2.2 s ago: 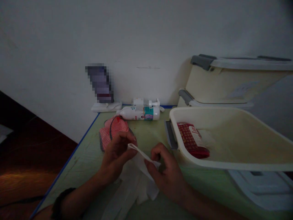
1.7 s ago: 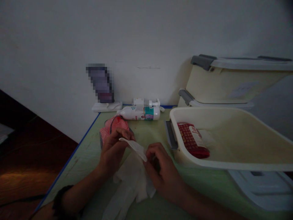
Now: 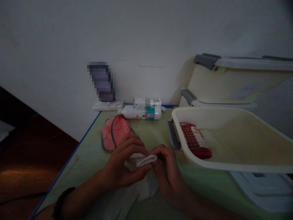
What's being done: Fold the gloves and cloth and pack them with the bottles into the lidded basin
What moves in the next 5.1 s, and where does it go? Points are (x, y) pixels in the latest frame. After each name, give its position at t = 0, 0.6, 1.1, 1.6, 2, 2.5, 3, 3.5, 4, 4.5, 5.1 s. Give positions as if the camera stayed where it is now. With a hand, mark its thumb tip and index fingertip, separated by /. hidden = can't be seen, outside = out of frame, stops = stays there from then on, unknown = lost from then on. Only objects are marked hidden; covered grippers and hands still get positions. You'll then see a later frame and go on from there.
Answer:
white rubber glove: (141, 185) (141, 183) (141, 182) (142, 181) (142, 184) (145, 201) (163, 164) (160, 146) (148, 145) (166, 150) (167, 144)
left hand: (149, 165)/(152, 159) (149, 163)/(148, 158) (149, 159)/(147, 156) (143, 152)/(148, 152) (146, 150)/(144, 149) (144, 176)/(147, 158) (168, 122)/(168, 122) (143, 129)/(160, 118) (158, 106)/(157, 113) (153, 146)/(156, 123) (159, 123)/(167, 109)
right hand: (155, 160)/(152, 158) (155, 160)/(152, 158) (152, 161)/(148, 157) (152, 160)/(150, 156) (144, 163)/(145, 161) (151, 164)/(147, 165) (173, 114)/(168, 118) (189, 115)/(175, 114) (179, 118)/(172, 115) (181, 118)/(176, 120) (185, 108)/(187, 118)

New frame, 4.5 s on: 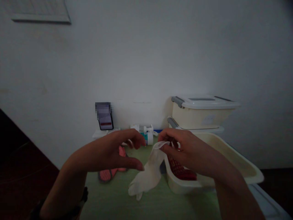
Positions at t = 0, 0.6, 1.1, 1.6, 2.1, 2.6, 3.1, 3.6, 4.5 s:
white rubber glove: (151, 170) (150, 165) (152, 162) (147, 171) (155, 183) (145, 169) (148, 172) (149, 176) (145, 164)
left hand: (142, 167)/(144, 150) (145, 150)/(149, 140) (138, 146)/(145, 143) (135, 151)/(134, 157) (135, 148)/(131, 151) (145, 136)/(138, 143) (143, 155)/(128, 149) (144, 151)/(129, 149) (145, 139)/(138, 139)
right hand: (159, 145)/(157, 147) (160, 140)/(162, 145) (163, 140)/(160, 137) (161, 153)/(163, 151) (177, 145)/(178, 152) (158, 140)/(162, 147) (157, 141)/(169, 152) (157, 150)/(167, 153) (156, 141)/(162, 140)

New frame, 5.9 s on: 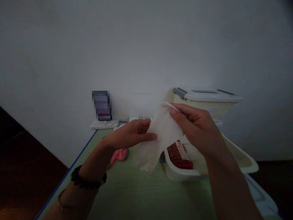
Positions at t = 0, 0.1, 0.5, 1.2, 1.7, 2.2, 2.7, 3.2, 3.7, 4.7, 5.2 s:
white rubber glove: (158, 137) (160, 137) (156, 143) (166, 128) (166, 133) (158, 153) (152, 159) (147, 148) (146, 148) (143, 148) (144, 145)
left hand: (159, 138)/(161, 132) (157, 136)/(160, 135) (142, 163)/(152, 148) (137, 146)/(138, 146) (141, 144)/(144, 130) (154, 135)/(158, 135) (144, 137)/(141, 135) (143, 128)/(132, 123) (144, 129)/(141, 123) (142, 131)/(136, 124) (140, 121)/(138, 119)
right hand: (170, 112)/(161, 107) (176, 108)/(167, 103) (184, 107)/(178, 101) (199, 101)/(194, 97) (176, 111)/(168, 104) (154, 134)/(144, 135) (158, 134)/(159, 137) (158, 130)/(160, 130) (157, 130)/(163, 129) (161, 128)/(160, 131) (164, 124)/(166, 125)

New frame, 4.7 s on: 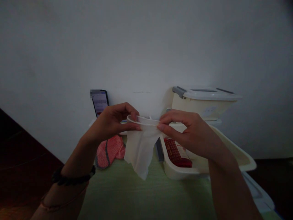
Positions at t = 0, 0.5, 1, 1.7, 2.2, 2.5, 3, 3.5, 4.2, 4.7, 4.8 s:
white rubber glove: (142, 147) (143, 144) (143, 139) (144, 150) (145, 155) (145, 157) (145, 160) (146, 158) (148, 160) stops
left hand: (141, 129)/(135, 123) (139, 120)/(136, 118) (141, 115)/(138, 109) (152, 123)/(149, 115) (143, 131)/(147, 125) (139, 131)/(143, 132) (141, 134)/(144, 133) (145, 135)/(147, 131) (143, 137)/(146, 138) (142, 137)/(145, 137) (142, 136)/(143, 135)
right hand: (160, 126)/(160, 130) (163, 122)/(165, 124) (155, 126)/(156, 117) (153, 124)/(157, 120) (151, 132)/(154, 127) (153, 135)/(154, 129) (151, 138)/(153, 130) (150, 143)/(151, 137) (159, 143)/(157, 140) (158, 141)/(155, 140) (158, 140)/(154, 139)

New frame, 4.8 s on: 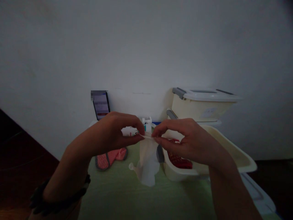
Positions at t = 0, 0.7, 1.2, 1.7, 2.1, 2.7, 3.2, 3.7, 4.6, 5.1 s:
white rubber glove: (147, 161) (139, 148) (131, 153) (130, 162) (132, 161) (125, 154) (131, 163) (135, 176) (135, 170) (132, 185)
left hand: (142, 137)/(143, 136) (141, 122)/(136, 107) (136, 132)/(133, 121) (138, 177)/(141, 166) (135, 189)/(139, 177) (108, 207)/(105, 218) (136, 176)/(138, 176) (133, 200)/(136, 199) (134, 196)/(137, 201) (126, 212)/outside
right hand: (158, 141)/(154, 140) (152, 123)/(152, 119) (138, 106)/(134, 101) (138, 115)/(133, 111) (134, 118)/(134, 115) (130, 109)/(123, 107) (131, 118)/(125, 117) (131, 133)/(131, 129) (135, 125)/(135, 120) (133, 139)/(133, 134)

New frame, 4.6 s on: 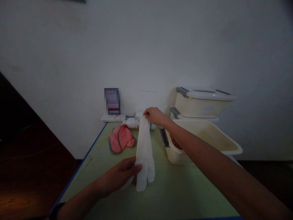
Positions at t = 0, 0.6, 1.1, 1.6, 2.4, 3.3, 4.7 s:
white rubber glove: (145, 153) (141, 164) (141, 168) (138, 168) (144, 164) (154, 161) (157, 155)
left hand: (146, 167)/(147, 173) (139, 179)/(122, 204) (141, 137)/(142, 133) (141, 138)/(143, 140) (143, 141)/(146, 139) (141, 139)/(143, 137) (160, 167)/(160, 169)
right hand: (143, 118)/(143, 114) (141, 130)/(140, 127) (141, 134)/(142, 131) (136, 179)/(134, 167) (143, 196)/(143, 196) (165, 180)/(160, 178) (172, 175)/(166, 168)

